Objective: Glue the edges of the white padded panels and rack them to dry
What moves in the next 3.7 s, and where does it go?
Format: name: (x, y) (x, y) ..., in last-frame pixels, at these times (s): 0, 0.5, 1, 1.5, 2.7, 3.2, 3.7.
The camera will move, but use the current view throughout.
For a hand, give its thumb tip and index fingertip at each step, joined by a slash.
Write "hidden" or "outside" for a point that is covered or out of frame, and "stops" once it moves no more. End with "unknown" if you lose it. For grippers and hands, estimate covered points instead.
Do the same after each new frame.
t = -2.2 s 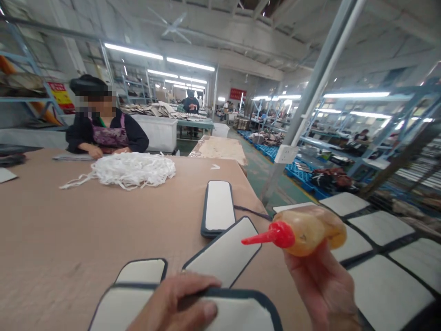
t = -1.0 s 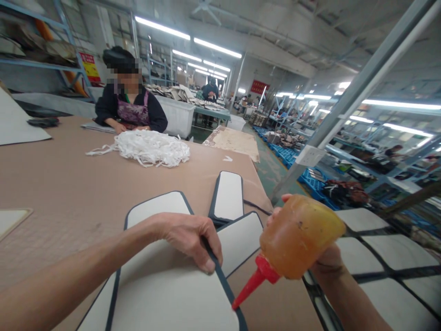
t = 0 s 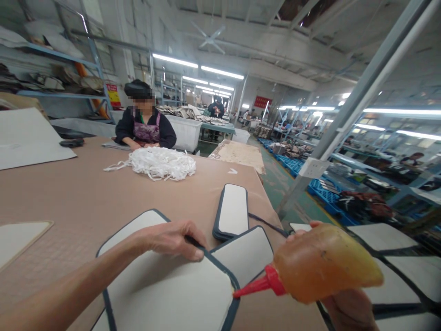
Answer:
glue squeeze bottle with red nozzle: (318, 266) (316, 265) (320, 281) (322, 287) (319, 275) (312, 255) (298, 252)
white padded panel with dark edging: (171, 292) (167, 288) (162, 296) (163, 298) (182, 266) (196, 262) (191, 266)
left hand: (204, 263)/(196, 268) (203, 251)/(188, 257) (202, 247)/(191, 258) (200, 243)/(192, 254) (190, 225)/(190, 233) (192, 229)/(196, 239) (191, 231)/(196, 239)
right hand: (334, 254)/(317, 226) (318, 273)/(318, 233) (339, 284)/(316, 240) (336, 293)/(311, 241) (323, 295)/(339, 252) (314, 270)/(330, 237) (304, 264)/(310, 233)

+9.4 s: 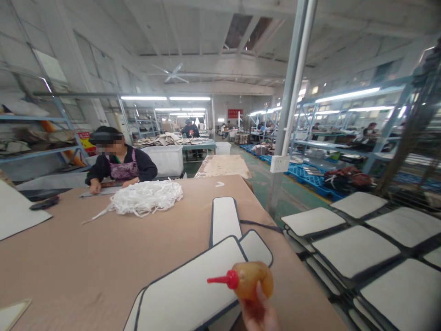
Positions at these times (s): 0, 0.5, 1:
glue squeeze bottle with red nozzle: (249, 280) (265, 275) (283, 270)
white padded panel with dark edging: (187, 291) (187, 291) (178, 302)

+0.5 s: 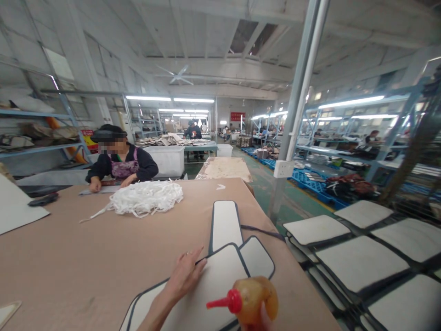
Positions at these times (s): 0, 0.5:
glue squeeze bottle with red nozzle: (269, 288) (289, 284)
white padded panel with dark edging: (193, 294) (176, 315)
left hand: (203, 262)/(206, 251) (189, 273)/(193, 273)

